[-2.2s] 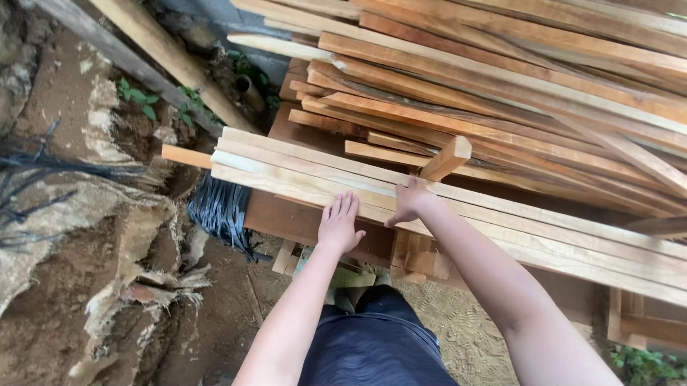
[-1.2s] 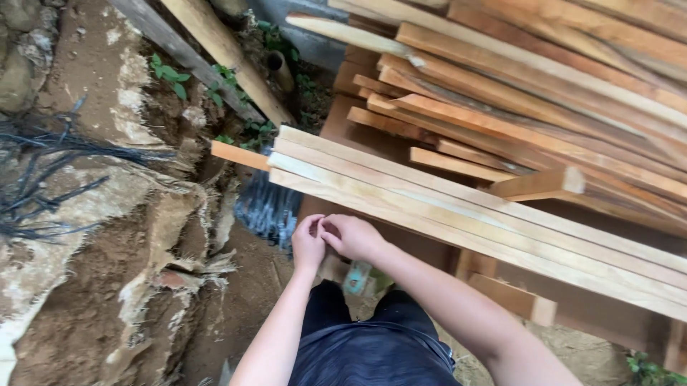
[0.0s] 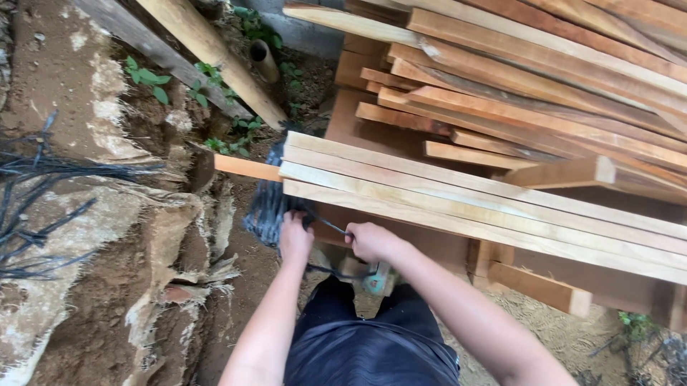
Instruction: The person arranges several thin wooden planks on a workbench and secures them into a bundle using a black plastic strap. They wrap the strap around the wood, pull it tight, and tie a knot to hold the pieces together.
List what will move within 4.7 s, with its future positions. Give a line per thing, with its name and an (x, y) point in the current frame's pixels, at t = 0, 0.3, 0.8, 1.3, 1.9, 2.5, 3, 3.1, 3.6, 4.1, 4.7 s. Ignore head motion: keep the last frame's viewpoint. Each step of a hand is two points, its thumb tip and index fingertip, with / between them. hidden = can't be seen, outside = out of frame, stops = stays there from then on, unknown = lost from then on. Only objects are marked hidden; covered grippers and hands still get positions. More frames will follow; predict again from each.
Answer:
black plastic strap: (333, 227) (437, 238) (483, 168) (456, 169) (505, 208) (492, 208) (491, 217) (492, 217) (485, 227) (486, 238) (505, 228)
left hand: (310, 228)/(305, 217) (338, 232)/(316, 217) (411, 220)/(395, 226) (458, 202)/(433, 219) (436, 217)/(424, 220) (408, 244)/(418, 226) (406, 238)/(414, 226) (408, 239)/(413, 230) (432, 249)/(427, 244) (455, 258)/(450, 259) (486, 279)/(488, 271)
right hand: (353, 242)/(351, 245) (431, 224)/(428, 229) (480, 165)/(475, 167) (452, 180)/(459, 170) (444, 192)/(448, 187) (451, 173)/(444, 167) (434, 169)/(440, 184) (440, 170)/(441, 185) (471, 179)/(456, 178) (499, 222)/(495, 219) (494, 193)/(498, 210)

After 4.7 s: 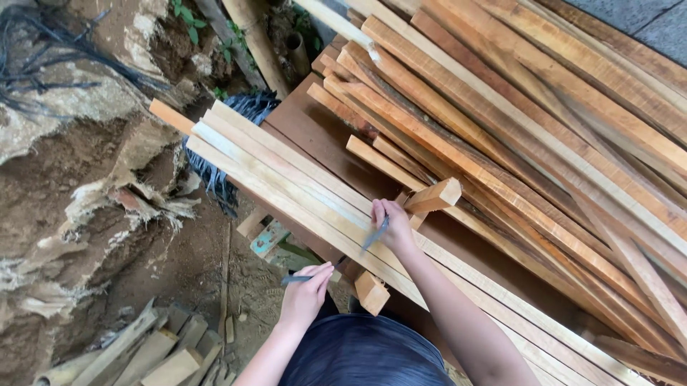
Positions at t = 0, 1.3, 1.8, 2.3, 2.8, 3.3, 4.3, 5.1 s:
black plastic strap: (370, 239) (340, 190) (351, 186) (362, 180) (331, 190) (359, 180) (357, 187) (372, 180)
left hand: (328, 277)/(335, 270) (347, 214)/(363, 198) (352, 210)/(361, 194) (353, 204)/(366, 187) (367, 185)/(383, 165) (371, 181)/(372, 168) (337, 248)/(339, 243) (364, 188)/(366, 194)
right hand: (374, 202)/(374, 221) (363, 208)/(360, 205) (365, 194)/(363, 195) (374, 182)/(364, 178) (363, 208)/(357, 204) (365, 200)/(359, 205) (368, 195)/(361, 195) (370, 187)/(364, 191)

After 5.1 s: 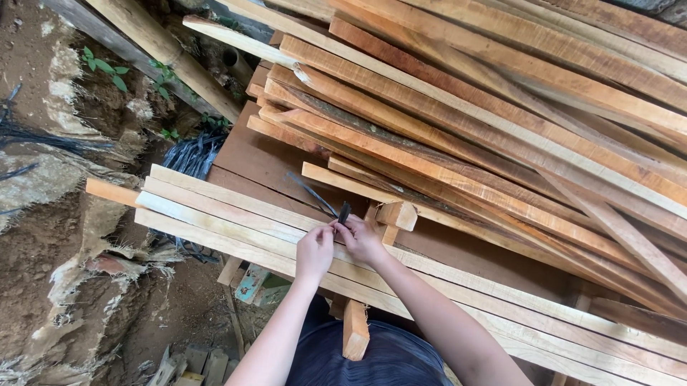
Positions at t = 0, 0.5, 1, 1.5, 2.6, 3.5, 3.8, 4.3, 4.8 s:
black plastic strap: (337, 218) (334, 217) (336, 231) (328, 227) (337, 226) (342, 227) (339, 231) (335, 240) (333, 248)
left hand: (330, 229)/(335, 233) (343, 210)/(342, 219) (341, 235)/(342, 229) (335, 229)/(335, 225) (342, 226)/(342, 232) (328, 229)/(339, 240) (333, 235)/(338, 249) (349, 245)/(331, 220) (338, 238)/(342, 232)
right hand: (337, 226)/(332, 231) (340, 225)/(335, 225) (337, 214)/(335, 225) (335, 233)/(334, 225) (347, 220)/(340, 222) (351, 208)/(343, 219) (353, 205)/(345, 216) stops

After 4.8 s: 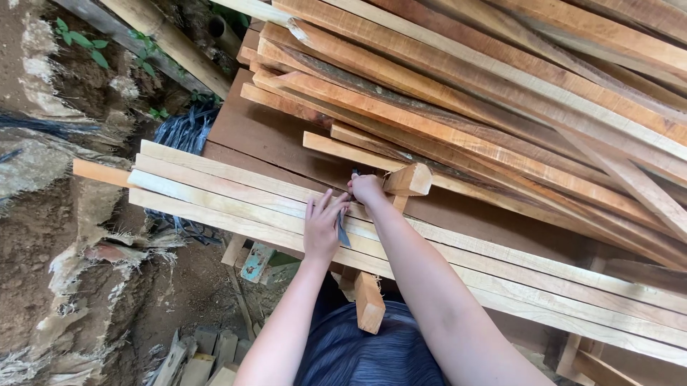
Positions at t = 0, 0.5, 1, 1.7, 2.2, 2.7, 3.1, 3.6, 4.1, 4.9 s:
black plastic strap: (342, 222) (343, 211) (348, 198) (345, 199) (343, 202) (341, 199) (337, 217) (345, 203) (343, 192) (343, 212)
left hand: (348, 209)/(352, 203) (337, 213)/(340, 189) (347, 205)/(352, 205) (349, 203)/(348, 213) (348, 204)/(348, 211) (344, 204)/(346, 214) (346, 213)/(333, 194) (347, 201)/(349, 199) (347, 194)/(347, 209) (345, 211)/(349, 205)
right hand: (357, 174)/(349, 185) (358, 172)/(350, 182) (352, 174)/(346, 185) (354, 179)/(346, 190) (346, 181)/(343, 187) (345, 181)/(342, 188) (349, 176)/(341, 184) (352, 174)/(344, 183) (349, 180)/(349, 189) (343, 179)/(337, 187)

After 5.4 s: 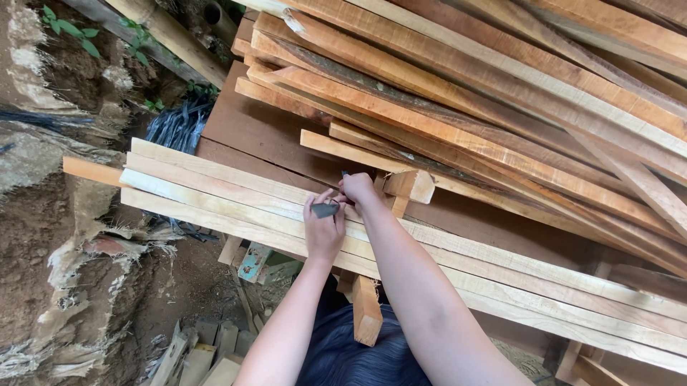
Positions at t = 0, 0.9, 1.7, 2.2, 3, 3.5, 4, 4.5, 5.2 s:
black plastic strap: (335, 207) (338, 198) (335, 220) (333, 210) (344, 208) (346, 200) (345, 209) (347, 192) (346, 196)
left hand: (345, 202)/(345, 206) (344, 205)/(341, 219) (342, 216)/(332, 195) (338, 203)/(343, 210) (345, 210)/(343, 224) (348, 209)/(348, 223) (338, 195)/(342, 192) (348, 184)/(352, 182) (351, 201)/(349, 193)
right hand: (348, 176)/(340, 186) (348, 177)/(341, 185) (353, 175)/(344, 182) (349, 184)/(342, 185) (356, 176)/(345, 181) (353, 202)/(350, 205) (348, 186)/(353, 177) (347, 187)/(346, 199) (348, 187)/(350, 193)

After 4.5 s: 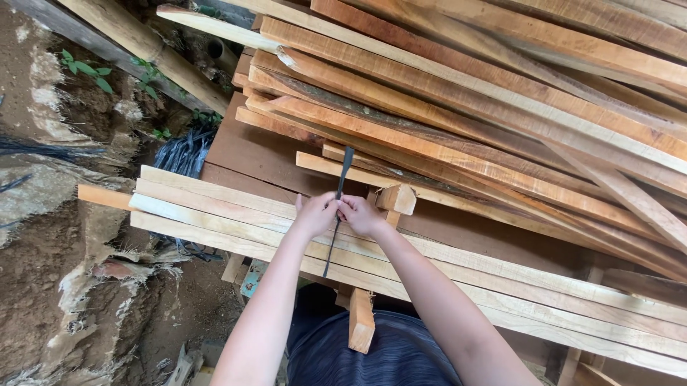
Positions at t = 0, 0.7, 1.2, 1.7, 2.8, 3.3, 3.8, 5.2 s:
black plastic strap: (338, 209) (336, 212) (336, 214) (335, 223) (338, 214) stops
left hand: (338, 201)/(342, 199) (340, 217)/(338, 210) (337, 211)/(336, 211) (341, 215)/(340, 216) (342, 210)/(343, 217) (339, 197)/(337, 201) (338, 198)/(337, 199) (340, 213)/(340, 215)
right hand: (338, 204)/(337, 216) (339, 203)/(341, 210) (341, 217)/(342, 213) (345, 216)/(342, 218) (348, 216)/(356, 220) (344, 224)/(353, 233) (344, 233)/(352, 235) (352, 224)/(373, 198)

